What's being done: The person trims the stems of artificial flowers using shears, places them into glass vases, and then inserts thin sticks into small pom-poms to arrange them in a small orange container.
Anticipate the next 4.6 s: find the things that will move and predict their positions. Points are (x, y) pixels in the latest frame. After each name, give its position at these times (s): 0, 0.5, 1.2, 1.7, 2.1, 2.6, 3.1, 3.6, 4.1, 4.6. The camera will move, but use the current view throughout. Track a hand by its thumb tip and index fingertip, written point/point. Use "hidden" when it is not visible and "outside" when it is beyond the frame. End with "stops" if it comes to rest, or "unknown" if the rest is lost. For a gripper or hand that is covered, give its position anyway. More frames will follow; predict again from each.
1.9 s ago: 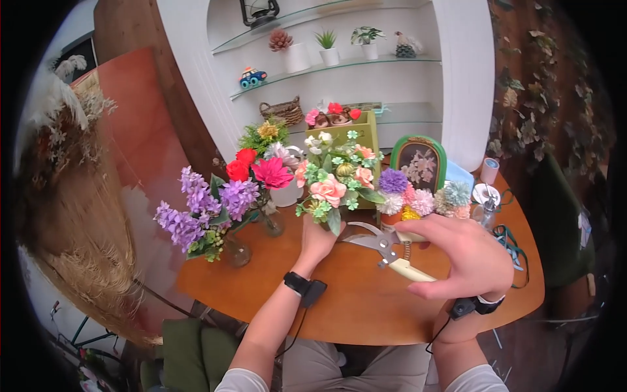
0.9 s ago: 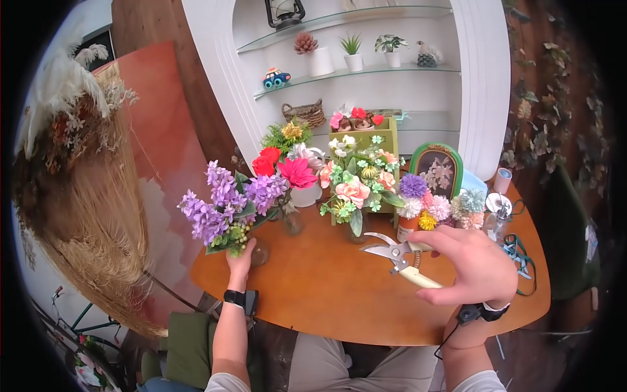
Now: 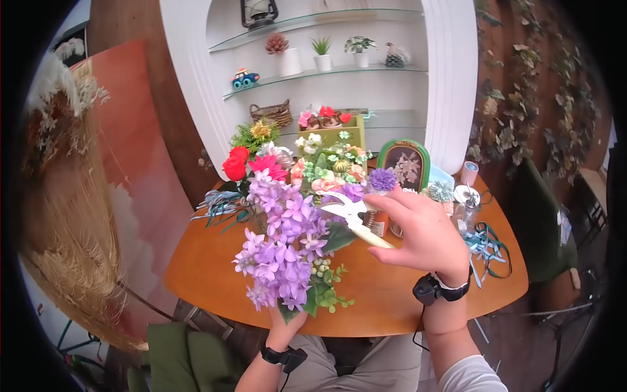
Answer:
pruning shears with cream handles: (357, 215) (364, 213) (358, 244) (348, 254) (351, 252) (348, 268) (347, 265) (352, 253) (371, 241) (372, 240)
left hand: (303, 300)/(300, 290) (291, 308)/(288, 296) (235, 302)/(229, 293) (253, 259)/(254, 246) (255, 259)/(256, 246) (253, 262)/(255, 248) (257, 262)/(258, 250) (257, 263)/(257, 251) (260, 270)/(250, 248) (244, 284)/(217, 254)
right hand: (378, 248)/(374, 200) (387, 239)/(386, 203) (392, 270)/(378, 221) (378, 275)/(374, 239) (385, 275)/(375, 240) (382, 290)/(379, 257) (381, 289)/(379, 258) (386, 281)/(380, 240) (399, 273)/(392, 224) (399, 267)/(394, 224)

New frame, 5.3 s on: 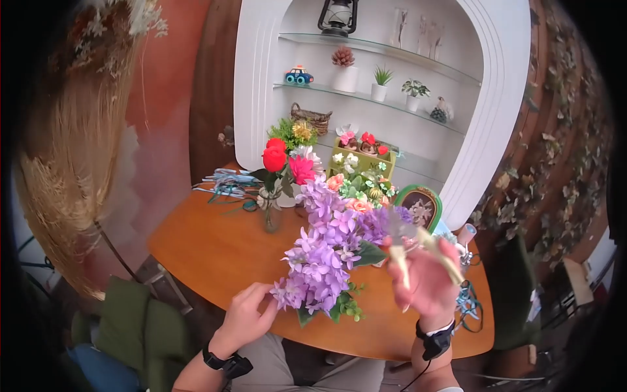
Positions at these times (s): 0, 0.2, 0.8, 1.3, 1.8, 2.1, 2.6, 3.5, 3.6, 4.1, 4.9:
pruning shears with cream handles: (407, 243) (383, 246) (442, 254) (397, 287) (379, 289) (398, 291) (391, 316) (376, 343) (374, 342) (353, 299) (361, 287)
purple flower bouquet in a glass vase: (328, 247) (328, 247) (328, 247) (328, 247) (331, 252) (332, 253) (323, 244) (309, 241) (305, 240) (306, 233) (308, 233)
left hand: (275, 301)/(274, 290) (279, 301)/(277, 289) (292, 303)/(284, 272) (298, 300)/(300, 267) (301, 299)/(300, 266) (305, 300)/(293, 277) (307, 297)/(294, 262) (321, 294)/(318, 282) (323, 294)/(319, 282) (316, 298)/(303, 296) (316, 303)/(302, 290)
right hand: (449, 235)/(405, 232) (417, 240)/(382, 246) (462, 294)/(430, 240) (415, 322)/(391, 274) (402, 310)/(377, 286) (416, 313)/(389, 285) (406, 339)/(387, 308) (394, 372)/(367, 333) (392, 373)/(367, 331) (353, 326)/(349, 290) (372, 302)/(346, 289)

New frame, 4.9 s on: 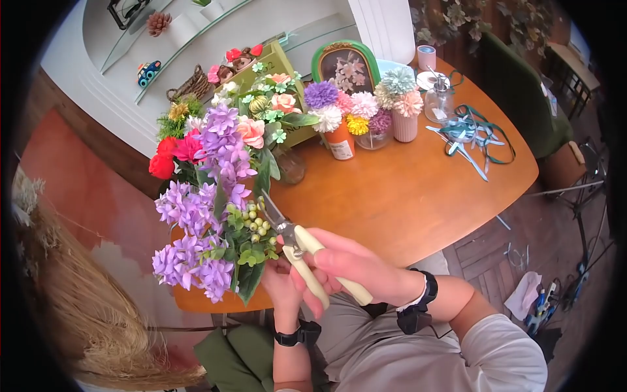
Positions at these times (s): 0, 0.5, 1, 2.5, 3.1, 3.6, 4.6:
pruning shears with cream handles: (292, 238) (276, 238) (302, 245) (300, 253) (333, 242) (362, 227) (362, 231)
purple flower bouquet in a glass vase: (218, 211) (216, 212) (217, 214) (219, 217) (220, 208) (218, 207) (214, 230)
left hand: (303, 255)/(281, 251) (301, 258)/(283, 253) (299, 253)/(283, 258) (300, 248)/(290, 267) (293, 257)/(272, 247) (294, 249)/(267, 239) (252, 290)/(243, 274)
right hand: (311, 254)/(283, 248) (297, 269)/(274, 241) (318, 264)/(291, 244) (321, 264)/(296, 257) (349, 263)/(322, 240) (378, 236)/(351, 226) (383, 243)/(351, 230)

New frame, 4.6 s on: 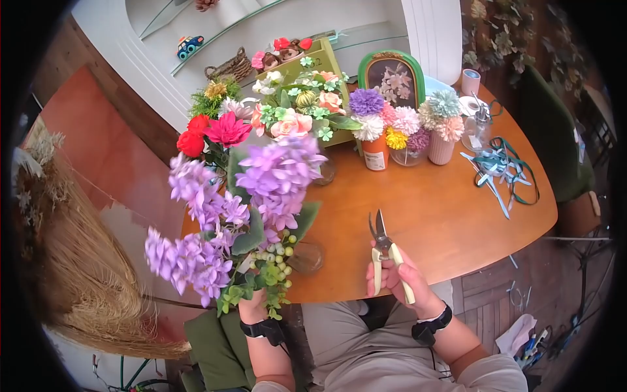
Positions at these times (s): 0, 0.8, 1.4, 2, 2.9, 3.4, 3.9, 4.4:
pruning shears with cream handles: (384, 247) (382, 248) (316, 271) (313, 254) (237, 256) (234, 261) (232, 264) (256, 261)
purple flower bouquet in a glass vase: (235, 218) (255, 198) (260, 193) (261, 192) (259, 182) (262, 179) (257, 182) (269, 177)
left hand: (260, 282)/(254, 265) (253, 245)/(265, 228) (247, 247)/(265, 227) (253, 247)/(261, 223) (286, 254)/(270, 229) (288, 253)/(274, 228) (285, 255)/(277, 233) (290, 253)/(274, 230)
right hand: (403, 264)/(372, 243) (400, 263)/(371, 243) (360, 274)/(301, 274) (351, 258)/(300, 261) (269, 244)/(230, 265) (263, 263)/(234, 268) (251, 268)/(231, 266) (294, 277)/(250, 270)

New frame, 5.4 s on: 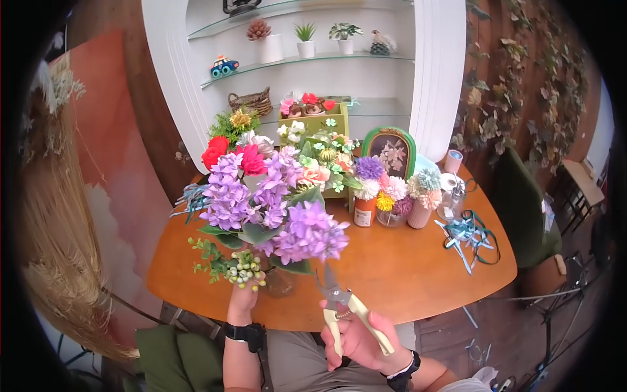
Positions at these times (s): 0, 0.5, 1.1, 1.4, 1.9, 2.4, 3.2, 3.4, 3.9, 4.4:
pruning shears with cream handles: (340, 300) (322, 303) (317, 313) (316, 316) (314, 319) (326, 297) (426, 232) (442, 228) (416, 268) (418, 267)
purple flower bouquet in a glass vase: (269, 216) (268, 217) (268, 219) (268, 225) (270, 225) (249, 221) (271, 218) (277, 213) stops
left hand: (261, 275)/(252, 255) (263, 280)/(245, 257) (267, 270)/(258, 254) (262, 271)/(256, 255) (262, 270)/(255, 252) (257, 282)/(253, 265) (267, 269)/(261, 249) (269, 267)/(260, 248) (291, 282)/(270, 262) (293, 289)/(263, 263)
right hand: (376, 311)/(320, 303) (353, 306)/(304, 307) (349, 321)/(301, 317) (350, 322)/(300, 318) (346, 325)/(299, 321) (343, 308)/(312, 299) (441, 272)/(400, 211) (450, 268)/(436, 221) (407, 283)/(420, 257) (408, 281)/(420, 256)

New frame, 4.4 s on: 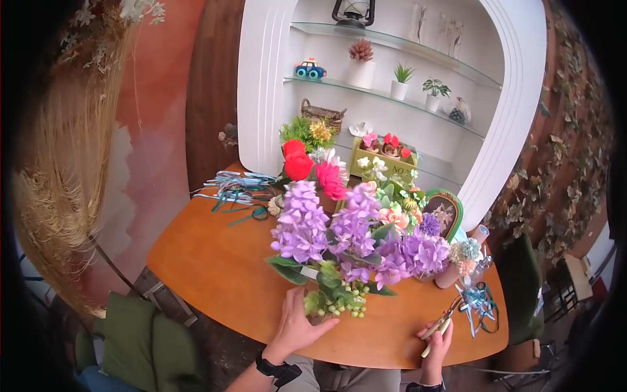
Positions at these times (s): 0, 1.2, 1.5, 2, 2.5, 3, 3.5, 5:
pruning shears with cream handles: (444, 321) (440, 323) (438, 317) (403, 205) (402, 229) (371, 263) (372, 257) (341, 318)
purple flower bouquet in a glass vase: (343, 245) (334, 239) (324, 240) (320, 242) (318, 244) (317, 243) (320, 241) (323, 238)
right hand: (436, 332)/(445, 313) (430, 330)/(444, 312) (429, 324)/(448, 303) (423, 211)/(402, 181) (432, 253)/(418, 200) (410, 265)/(387, 234) (412, 275)/(394, 233) (346, 344)/(325, 321)

